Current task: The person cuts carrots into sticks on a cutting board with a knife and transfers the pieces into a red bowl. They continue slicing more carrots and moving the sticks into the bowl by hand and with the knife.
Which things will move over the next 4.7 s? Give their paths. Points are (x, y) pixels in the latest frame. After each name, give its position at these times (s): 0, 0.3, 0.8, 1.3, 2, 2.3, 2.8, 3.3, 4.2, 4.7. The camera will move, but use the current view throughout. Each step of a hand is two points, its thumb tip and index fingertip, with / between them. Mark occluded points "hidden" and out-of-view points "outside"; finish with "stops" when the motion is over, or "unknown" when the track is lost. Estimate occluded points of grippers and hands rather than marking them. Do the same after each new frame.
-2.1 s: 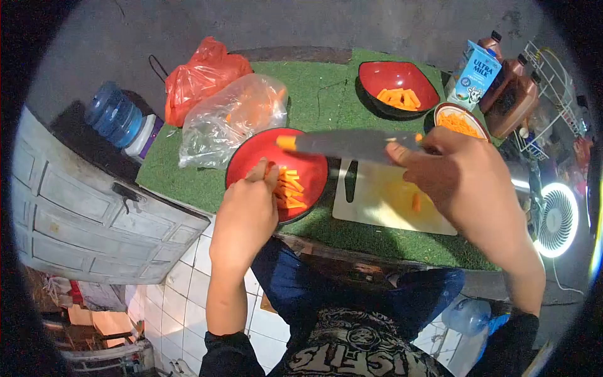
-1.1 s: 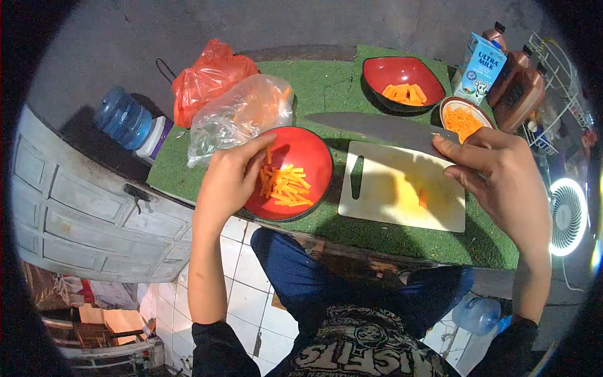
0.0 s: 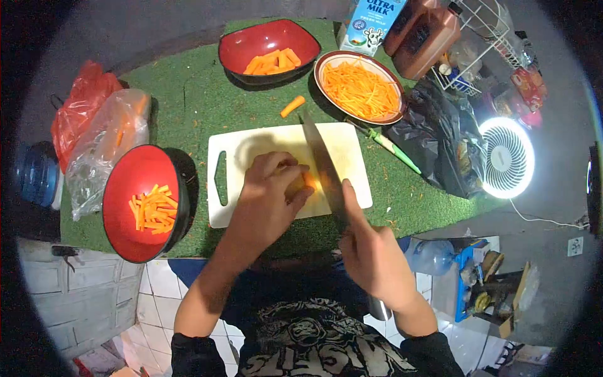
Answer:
large steel kitchen knife: (332, 188) (328, 187) (320, 182) (318, 177) (313, 178) (307, 173) (321, 172) (308, 176) (322, 201) (379, 173)
left hand: (306, 192)/(300, 171) (307, 194)/(303, 172) (306, 191)/(304, 175) (306, 189)/(302, 175) (303, 191)/(301, 175) (301, 191)/(300, 174) (305, 191)/(300, 175) (302, 190)/(299, 176) (300, 191)/(298, 179) (308, 178)/(327, 170)
right hand: (351, 243)/(349, 183) (346, 247)/(344, 184) (334, 225)/(329, 168) (335, 229)/(334, 172) (328, 218)/(320, 159) (321, 221)/(321, 162) (331, 207)/(335, 150) (321, 220)/(318, 159) (333, 251)/(339, 187) (387, 214)/(396, 152)

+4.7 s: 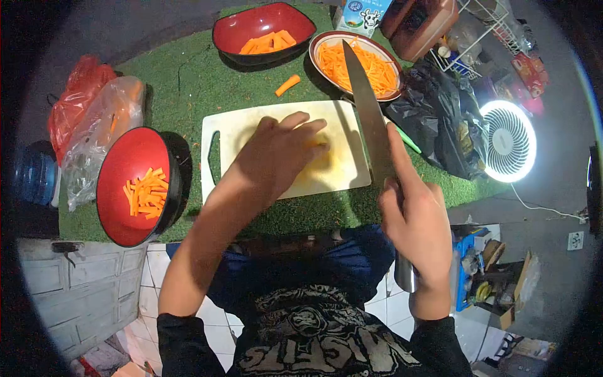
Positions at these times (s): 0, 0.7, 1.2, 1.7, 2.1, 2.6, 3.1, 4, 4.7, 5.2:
large steel kitchen knife: (377, 146) (379, 152) (380, 152) (360, 149) (266, 134) (159, 150) (207, 48) (447, 130) (335, 168) (323, 161)
long carrot piece: (287, 85) (287, 85) (287, 85) (287, 85) (287, 85) (287, 85) (287, 85) (302, 140) (305, 154) (298, 147)
left hand: (304, 155)/(323, 147) (315, 150)/(303, 146) (282, 192)/(289, 177) (269, 208)/(262, 209) (125, 204)/(120, 179) (135, 200)/(127, 147) (117, 201)/(109, 175) (297, 143)/(296, 134) (309, 169)/(293, 141) (299, 169)/(296, 150)
right hand: (387, 190)/(394, 124) (393, 199)/(396, 136) (392, 200)/(396, 142) (378, 200)/(380, 136) (314, 195)/(277, 124) (188, 183)/(185, 166) (286, 68)/(246, 34) (465, 169)/(461, 145) (349, 197)/(341, 154) (339, 209)/(337, 148)

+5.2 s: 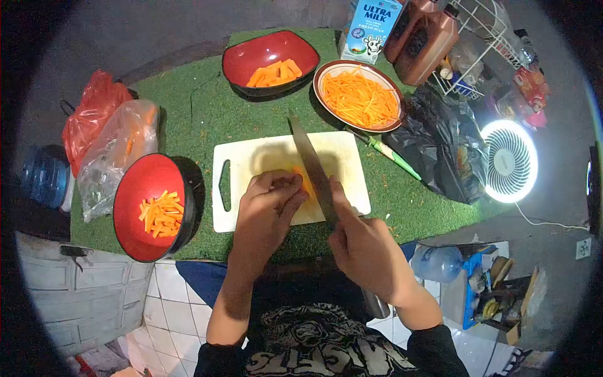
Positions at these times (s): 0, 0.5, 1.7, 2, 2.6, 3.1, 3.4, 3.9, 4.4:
large steel kitchen knife: (324, 193) (313, 193) (304, 184) (330, 216) (377, 182) (389, 187) (388, 194) (343, 206) (310, 201)
long carrot piece: (301, 179) (298, 178) (294, 175) (298, 177) (310, 181) (310, 181) (314, 189) (307, 184) (307, 184)
halved carrot slice: hidden hidden hidden (328, 235) (350, 223) (342, 207) (335, 205) stops
left hand: (303, 199)/(300, 181) (301, 199)/(298, 181) (296, 202)/(296, 183) (303, 199)/(300, 183) (337, 245)/(342, 225) (332, 208)/(335, 196) (310, 188)/(309, 168) (300, 204)/(298, 164) (281, 205)/(272, 166)
right hand: (338, 237)/(337, 181) (321, 243)/(332, 180) (310, 239)/(320, 187) (338, 274)/(349, 213) (388, 221)/(388, 168) (397, 222)/(401, 174) (395, 232)/(399, 180) (355, 241)/(360, 188) (321, 248)/(322, 187)

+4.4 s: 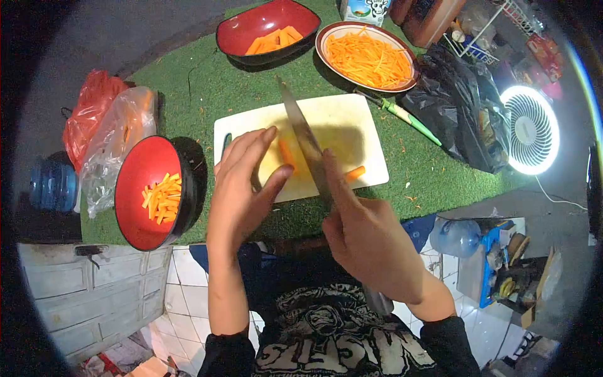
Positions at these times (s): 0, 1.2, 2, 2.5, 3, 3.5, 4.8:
large steel kitchen knife: (318, 170) (298, 150) (285, 149) (283, 158) (278, 152) (296, 179) (377, 148)
left hand: (288, 176)/(275, 134) (284, 173)/(280, 151) (280, 176)/(282, 153) (289, 177)/(277, 151) (281, 170)/(277, 155) (283, 175)/(272, 147) (300, 163)/(300, 157)
right hand: (335, 223)/(331, 152) (314, 188)/(302, 122) (299, 190)/(292, 132) (303, 192)/(285, 132) (293, 197)/(284, 139) (321, 236)/(308, 172) (396, 194)/(392, 134)

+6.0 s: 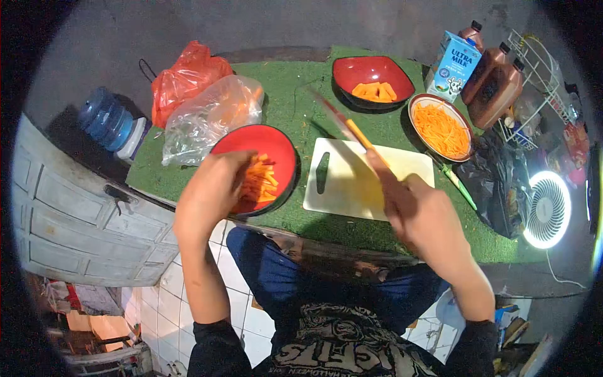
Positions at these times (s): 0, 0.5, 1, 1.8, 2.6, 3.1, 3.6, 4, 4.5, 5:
large steel kitchen knife: (369, 153) (298, 154) (313, 132) (485, 198) (403, 194) (397, 186) (391, 178) (400, 183) (388, 176) (395, 179)
halved carrot slice: (410, 211) (410, 211) (410, 211) (417, 212) (390, 186) (387, 181) (384, 175) (385, 181) stops
left hand: (243, 172)/(251, 155) (266, 181)/(279, 139) (236, 177)/(236, 140) (409, 218)/(412, 207) (384, 199)/(385, 175) (385, 197)/(386, 180) (376, 198)/(386, 181) (384, 195)/(384, 181) (378, 195)/(380, 184) (380, 195)/(379, 182)
right hand: (392, 203)/(374, 158) (311, 167)/(311, 162) (350, 148)/(340, 135) (493, 230)/(494, 206) (406, 227)/(416, 182) (402, 233)/(410, 185) (391, 231)/(397, 183) (404, 210)/(409, 166) (391, 216)/(399, 174) (399, 210)/(405, 167)

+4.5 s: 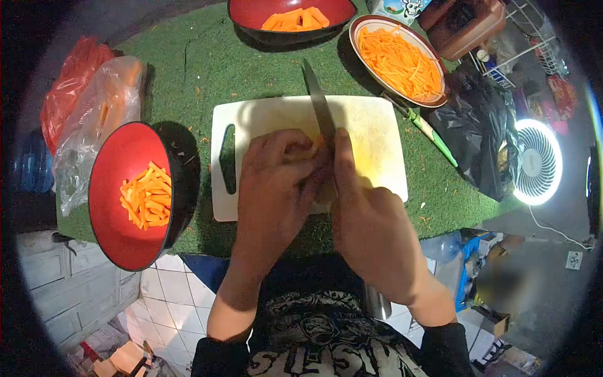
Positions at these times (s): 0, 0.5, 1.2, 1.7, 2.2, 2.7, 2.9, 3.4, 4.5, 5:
large steel kitchen knife: (330, 146) (342, 151) (329, 153) (322, 144) (370, 179) (366, 155) (236, 173) (106, 170) (180, 0) (486, 42)
halved carrot slice: (325, 156) (315, 159) (310, 157) (316, 165) (324, 174) hidden hidden hidden hidden hidden
small bunch of carrot sticks: hidden hidden hidden hidden hidden (372, 145) (228, 158) (95, 166) hidden hidden
left hand: (319, 176)/(319, 158) (323, 176)/(317, 155) (322, 173)/(318, 155) (313, 177)/(315, 161) (324, 175)/(326, 147) (254, 197)/(256, 176) (112, 200)/(103, 183) (115, 215)/(96, 167) (111, 209)/(113, 194) (269, 25)/outside
right hand: (345, 207)/(349, 141) (356, 198)/(357, 130) (348, 208)/(353, 132) (339, 188)/(332, 118) (379, 224)/(388, 151) (390, 226)/(384, 168) (313, 237)/(282, 199) (155, 219)/(104, 203) (314, 48)/outside (505, 85)/(491, 37)

